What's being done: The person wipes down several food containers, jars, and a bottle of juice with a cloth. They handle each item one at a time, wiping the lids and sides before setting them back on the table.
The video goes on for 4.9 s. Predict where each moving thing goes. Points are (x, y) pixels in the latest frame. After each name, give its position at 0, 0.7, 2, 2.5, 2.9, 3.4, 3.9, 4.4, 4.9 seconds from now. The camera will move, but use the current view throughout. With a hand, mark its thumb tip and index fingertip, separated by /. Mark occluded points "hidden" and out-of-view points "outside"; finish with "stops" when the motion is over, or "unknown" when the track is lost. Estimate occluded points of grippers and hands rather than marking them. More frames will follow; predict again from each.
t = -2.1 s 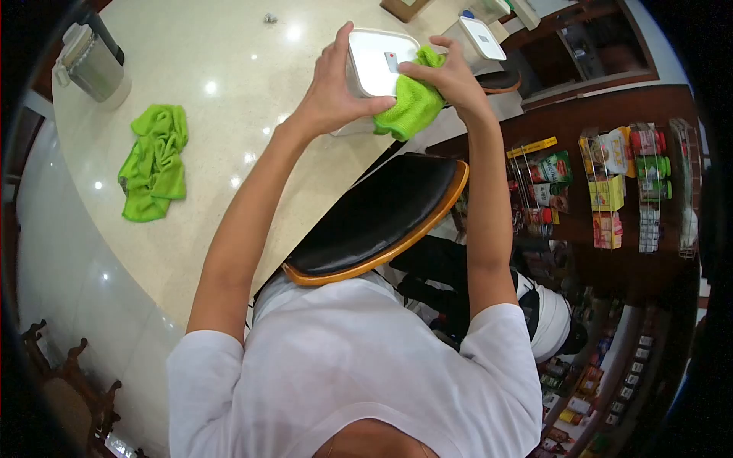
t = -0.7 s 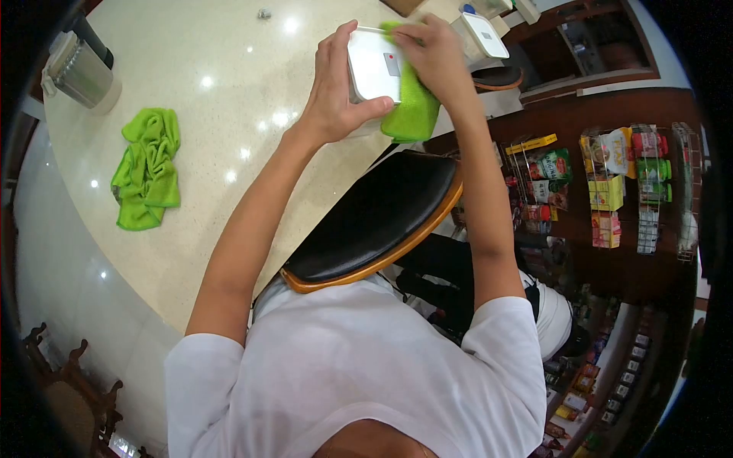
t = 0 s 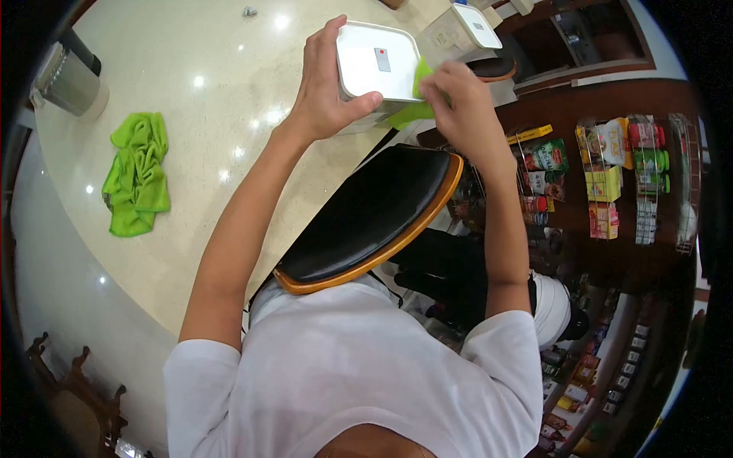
green microfiber cloth: (417, 101) (389, 142) (437, 77) (412, 133) (394, 159) (356, 157) (383, 123) (399, 89) (424, 136)
cornstarch container with white lid: (374, 74) (380, 76) (385, 84) (363, 82) (360, 80) (363, 78) (357, 79) (357, 12) (445, 40)
left hand: (376, 96)/(343, 17) (380, 99)/(347, 17) (375, 91)/outside (361, 112)/(324, 23) (359, 109)/(322, 32) (362, 104)/(320, 27) (363, 98)/(337, 8) (355, 7)/outside outside
right hand: (422, 83)/(422, 79) (402, 90)/(396, 82) (449, 25)/(448, 25) (408, 40)/(409, 40) (386, 94)/(386, 89) (408, 125)/(406, 98) (418, 93)/(439, 71) (369, 63)/(406, 12) (466, 109)/(429, 73)

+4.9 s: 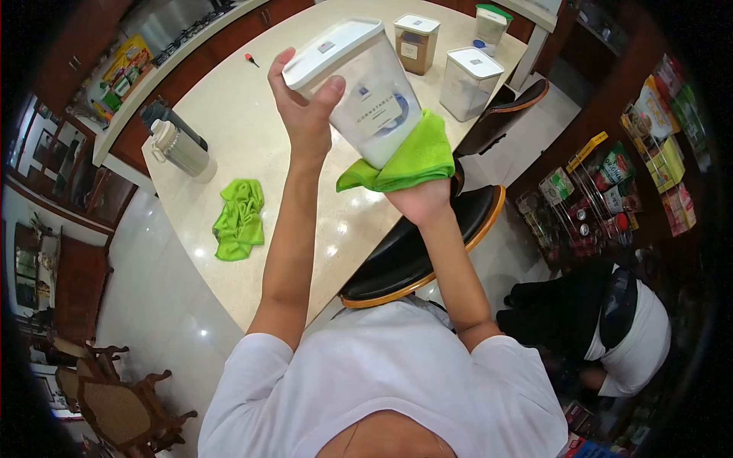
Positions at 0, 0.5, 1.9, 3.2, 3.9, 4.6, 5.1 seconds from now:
green microfiber cloth: (410, 160) (469, 112) (413, 176) (407, 120) (389, 175) (485, 119) (392, 133)
cornstarch container with white lid: (361, 94) (386, 120) (353, 115) (430, 83) stops
orange juice bottle with black cap: hidden hidden hidden (472, 148) (472, 148) (379, 126) (312, 120)
glass jar with purple lid: hidden hidden hidden (553, 123) (553, 123) (553, 123) (363, 122)
left hand: (332, 74)/(293, 47) (342, 79)/(337, 41) (371, 124)/(312, 109) (391, 67)/(400, 70) (354, 130)/(375, 109) (384, 165)/(362, 126) (316, 143)/(289, 121)
right hand: (435, 130)/(397, 116) (492, 82)/(465, 62) (418, 136)/(410, 133) (415, 69)/(431, 65) (393, 172)/(403, 136) (468, 75)/(474, 68) (378, 86)/(381, 83)

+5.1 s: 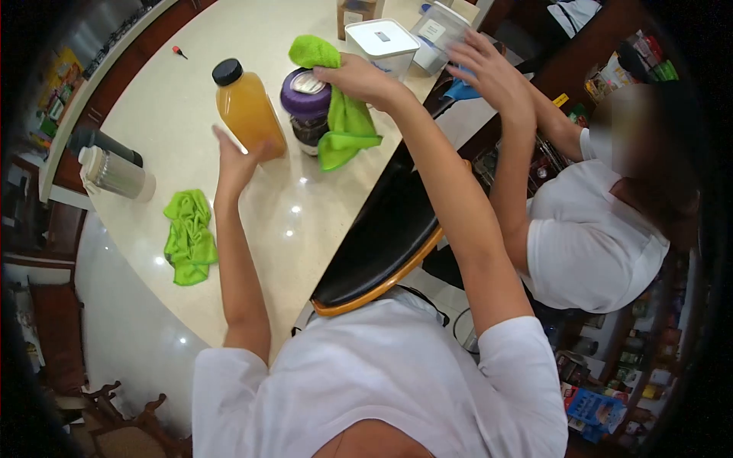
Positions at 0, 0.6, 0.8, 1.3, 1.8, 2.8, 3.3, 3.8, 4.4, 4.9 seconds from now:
green microfiber cloth: (342, 117) (348, 98) (354, 118) (357, 126) (347, 155) (320, 243) (299, 230) (303, 226) (307, 265) (315, 278)
brown sugar container with white lid: (359, 15) (362, 6) (359, 8) (353, 10) (338, 45) (293, 195) (303, 195) (306, 191) (311, 181) (314, 174)
orange juice bottle with black cap: (249, 112) (264, 132) stops
glass jar with purple lid: (308, 109) (286, 117) stops
left hand: (256, 139)/(223, 118) outside (377, 1)/outside outside unknown
right hand: (323, 64)/(325, 60) (365, 104)/(360, 78) (368, 129)/(362, 103) (369, 137)/(357, 103) unknown

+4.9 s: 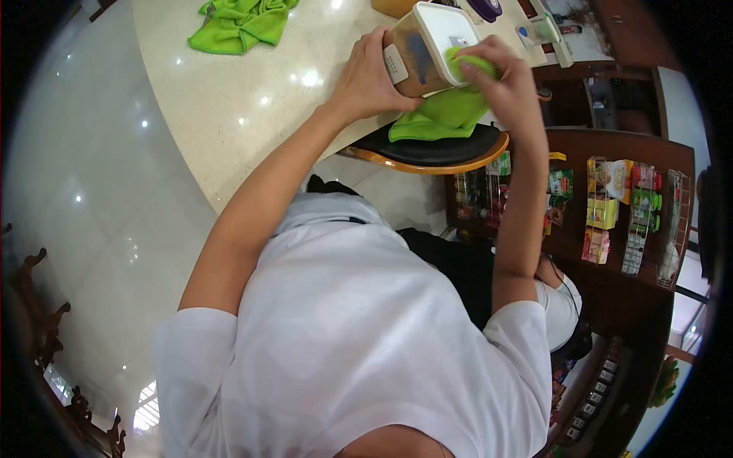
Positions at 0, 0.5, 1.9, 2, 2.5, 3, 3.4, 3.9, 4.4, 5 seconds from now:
green microfiber cloth: (444, 111) (452, 117) (469, 102) (466, 102) (480, 88) (460, 110) (469, 111) (480, 94) (495, 61) (514, 58)
brown sugar container with white lid: (426, 52) (429, 54) (429, 55) (430, 55) (420, 59) (430, 57) (430, 59) (420, 55) (393, 40) (453, 61)
left hand: (417, 97)/(386, 23) (416, 97)/(387, 24) (413, 99)/(394, 27) (414, 98)/(394, 25) (412, 98)/(392, 24) (414, 101)/(395, 28) (411, 105)/(388, 32) (412, 104)/(391, 32) (411, 111)/(381, 43) (471, 92)/(443, 45)
right hand: (460, 63)/(456, 51) (478, 70)/(480, 61) (477, 30)/(476, 20) (478, 32)/(477, 22) (431, 10)/(439, 2) (488, 85)/(485, 73) (502, 103)/(507, 86) (484, 62)/(487, 38) (473, 97)/(478, 84) (495, 90)/(503, 57)

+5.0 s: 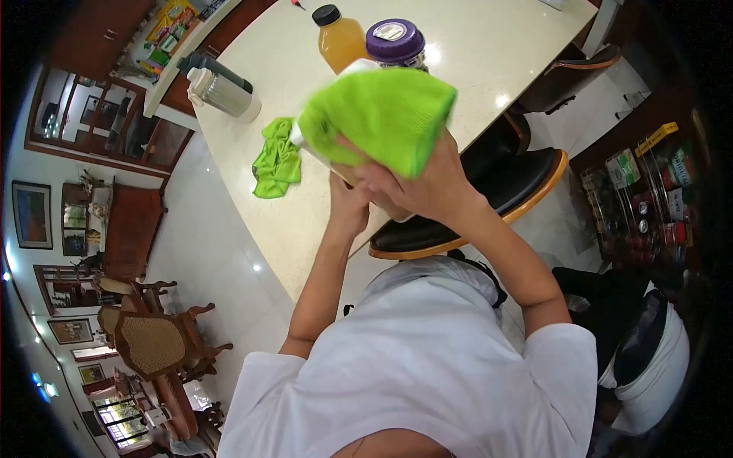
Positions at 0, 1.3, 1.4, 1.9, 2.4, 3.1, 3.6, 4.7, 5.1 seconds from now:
green microfiber cloth: (380, 114) (650, 106) (649, 111) (549, 124) (578, 141) (577, 158) (610, 181) (392, 45) (444, 79)
brown sugar container with white lid: (361, 155) (598, 57) (604, 69) (523, 33) (492, 52) (587, 60) (659, 101) hidden hidden
glass jar with purple lid: (395, 46) (395, 46) (395, 46) (395, 46) (395, 46) (395, 46) (395, 46) (402, 67) (407, 58)
left hand: (380, 177)/(362, 136) (614, 92)/(574, 30) (619, 96)/(581, 35) (555, 93)/(497, 37) (476, 98)/(457, 42) (584, 67)/(554, 48) (648, 152)/(632, 65) (434, 77)/(383, 50) (434, 79)/(384, 48)
right hand: (373, 172)/(357, 132) (660, 100)/(630, 53) (664, 93)/(625, 37) (555, 94)/(528, 67) (554, 126)/(544, 99) (538, 162)/(552, 135) (600, 173)/(601, 158) (387, 58)/(385, 31) (420, 64)/(425, 41)

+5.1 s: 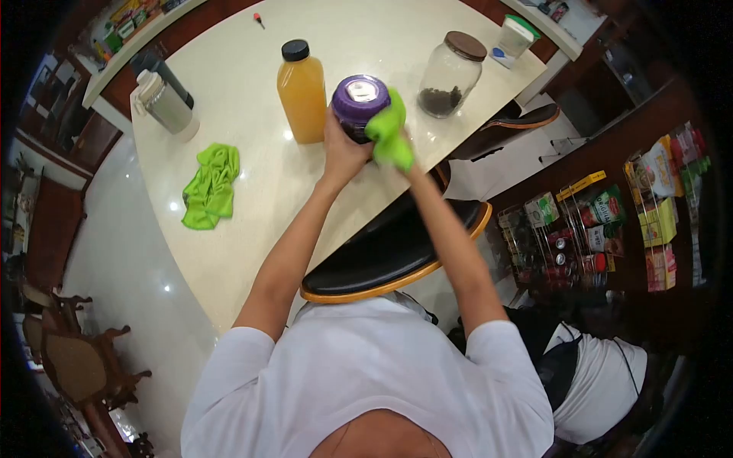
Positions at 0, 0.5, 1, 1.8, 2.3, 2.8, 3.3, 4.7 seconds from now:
green microfiber cloth: (389, 132) (392, 132) (451, 156) (442, 187) (462, 155) (417, 118) (424, 165) (493, 175)
glass jar with purple lid: (360, 108) (373, 84) (420, 89) (435, 90) (424, 94) (417, 67) (410, 88) (426, 95)
left hand: (381, 133)/(341, 95) (389, 111)/(372, 72) (447, 127)/(410, 56) (467, 132)/(418, 51) (436, 128)/(424, 82) (416, 107)/(414, 86) (406, 105)/(390, 81) (438, 126)/(404, 89)
right hand: (371, 115)/(379, 92) (396, 114)/(402, 77) (452, 135)/(430, 114) (464, 153)/(443, 129) (423, 156)/(471, 111) (385, 156)/(396, 102) (393, 158)/(404, 132) (486, 172)/(496, 158)

